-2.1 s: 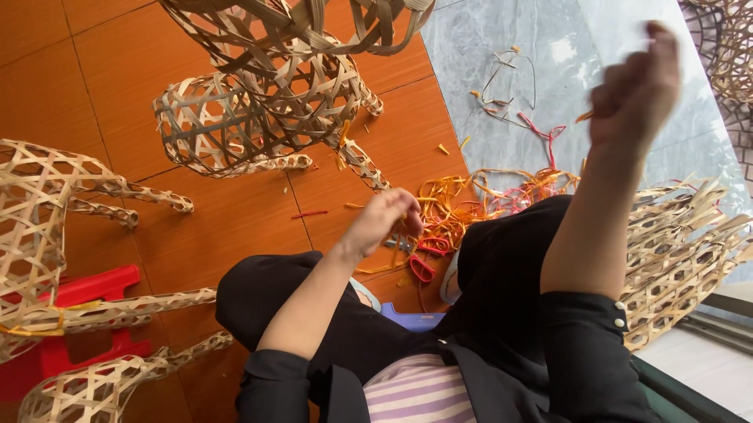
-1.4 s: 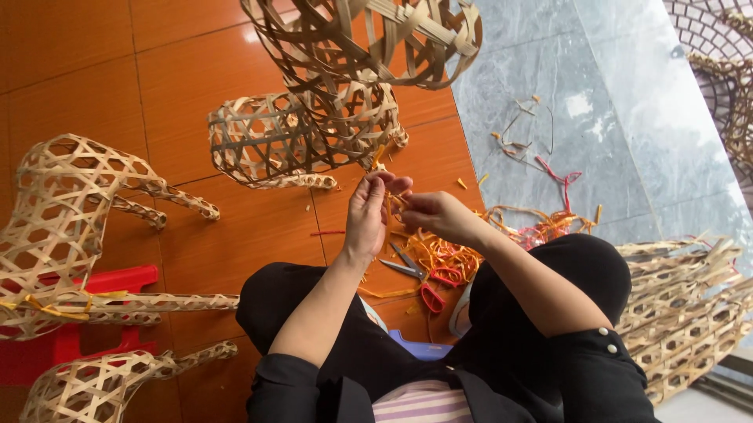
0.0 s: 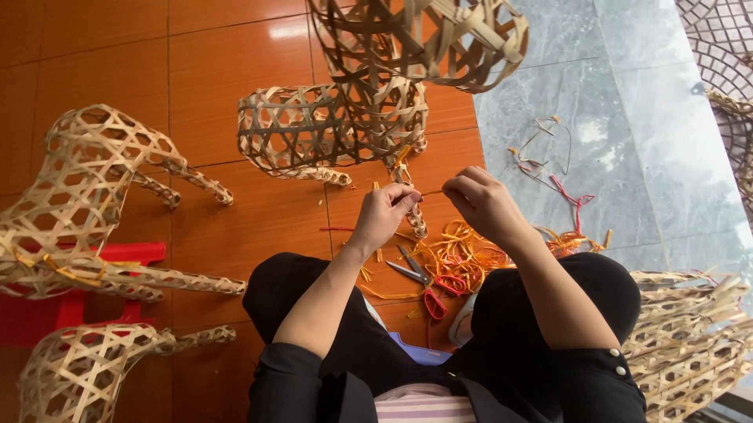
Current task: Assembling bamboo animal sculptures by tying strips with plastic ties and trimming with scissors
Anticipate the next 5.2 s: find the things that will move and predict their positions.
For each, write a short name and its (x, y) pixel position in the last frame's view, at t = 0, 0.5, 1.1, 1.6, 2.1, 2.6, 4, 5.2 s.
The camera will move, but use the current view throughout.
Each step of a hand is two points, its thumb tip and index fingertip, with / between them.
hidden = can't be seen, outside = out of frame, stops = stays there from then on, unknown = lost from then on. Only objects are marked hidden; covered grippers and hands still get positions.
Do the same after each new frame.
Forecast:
orange plastic tie: (431, 193) (437, 206) (411, 180) (396, 123) (401, 116) (406, 114) (397, 124) (402, 145)
woven bamboo horse sculpture: (371, 100) (371, 100) (371, 100) (372, 106) (382, 100) (382, 101) (383, 101) (404, 132)
left hand: (420, 197)/(422, 200) (426, 212)/(427, 215) (407, 179)/(408, 178) (388, 145)/(372, 124) (395, 127)/(392, 115) (397, 127)/(397, 116) (400, 131)/(407, 154) (390, 153)/(393, 151)
right hand: (449, 190)/(447, 189) (474, 167)/(480, 173) (420, 183)/(420, 184) (399, 127)/(397, 123) (403, 123)/(402, 120) (392, 117)/(390, 126) (402, 124)/(390, 122) (412, 152)/(401, 155)

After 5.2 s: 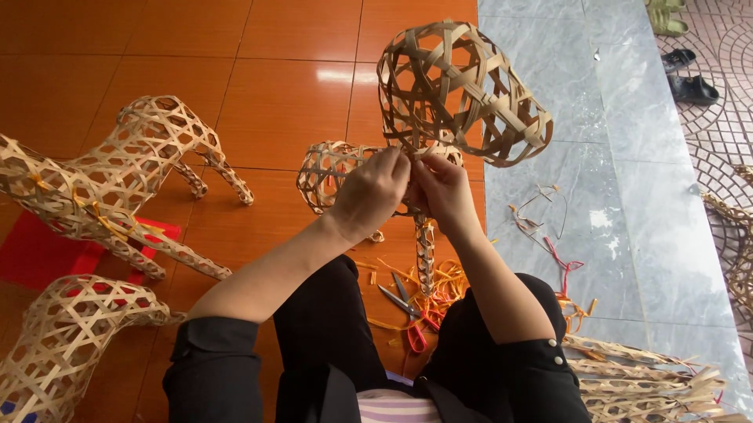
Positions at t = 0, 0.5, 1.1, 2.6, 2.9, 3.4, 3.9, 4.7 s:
orange plastic tie: (412, 155) (410, 160) (415, 165) (409, 169) (416, 173) (420, 173) (423, 190) (413, 181)
woven bamboo horse sculpture: (414, 141) (414, 145) (401, 143) (412, 142) (417, 145) (425, 144) (419, 156) (412, 147)
left hand: (400, 159)/(403, 158) (398, 178)/(397, 183) (413, 176)/(413, 175) (409, 173)/(411, 172) (410, 181)/(408, 177) (403, 180)/(397, 188) (414, 199)/(414, 203) (415, 192)/(416, 192)
right hand: (419, 163)/(410, 165) (424, 166)/(425, 163) (416, 176)/(423, 180) (417, 175)/(405, 170) (420, 180)/(419, 175) (441, 175)/(444, 178) (437, 196)/(432, 201) (412, 198)/(406, 189)

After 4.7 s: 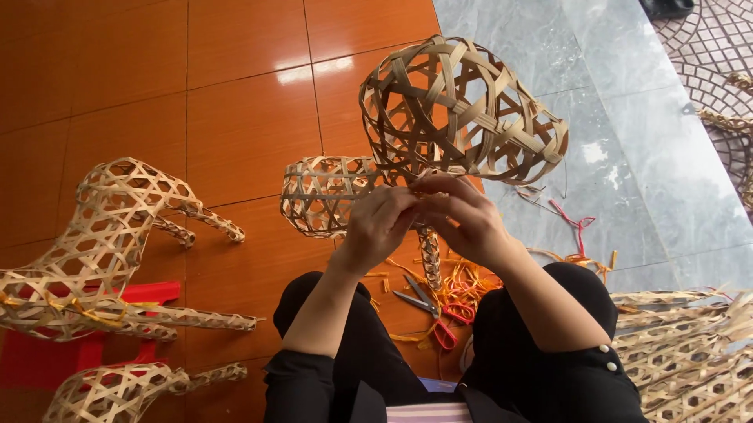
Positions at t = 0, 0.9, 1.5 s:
right hand: (420, 213)/(411, 206) (424, 204)/(422, 204) (428, 198)/(419, 195)

